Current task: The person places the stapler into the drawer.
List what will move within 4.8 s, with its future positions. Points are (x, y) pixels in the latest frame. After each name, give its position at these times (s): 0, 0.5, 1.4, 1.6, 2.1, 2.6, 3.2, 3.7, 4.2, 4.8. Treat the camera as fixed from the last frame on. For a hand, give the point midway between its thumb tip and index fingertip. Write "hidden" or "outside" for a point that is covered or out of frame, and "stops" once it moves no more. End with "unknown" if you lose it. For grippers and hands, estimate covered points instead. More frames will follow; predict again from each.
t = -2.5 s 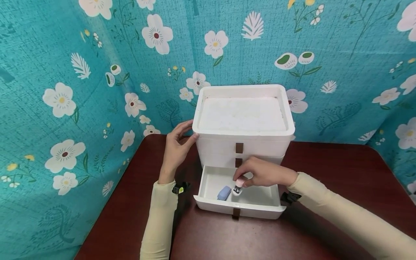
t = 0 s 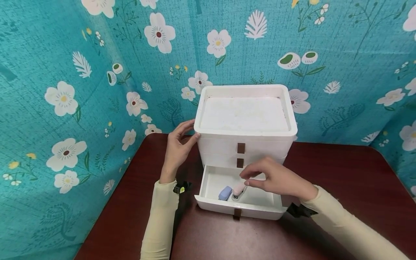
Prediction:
white drawer with brown pull tab: (240, 201) (240, 201) (240, 201) (240, 201) (241, 201) (240, 200) (239, 200) (240, 198) (241, 186) (240, 175)
right hand: (245, 183) (252, 196) (250, 223) (246, 222) (243, 225) (242, 221) (241, 217) (241, 214) (244, 202) (244, 184)

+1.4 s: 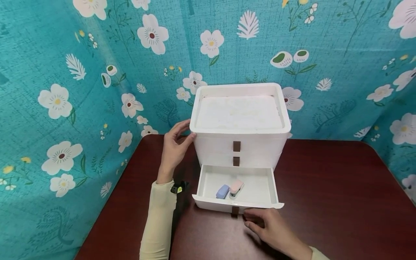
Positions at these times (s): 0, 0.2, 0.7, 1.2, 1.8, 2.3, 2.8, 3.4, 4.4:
white drawer with brown pull tab: (237, 199) (237, 199) (237, 198) (237, 198) (236, 198) (236, 196) (237, 184) (237, 173) (236, 171)
right hand: (247, 220) (243, 220) (240, 222) (239, 218) (237, 215) (238, 212) (241, 200) (241, 182) (242, 179)

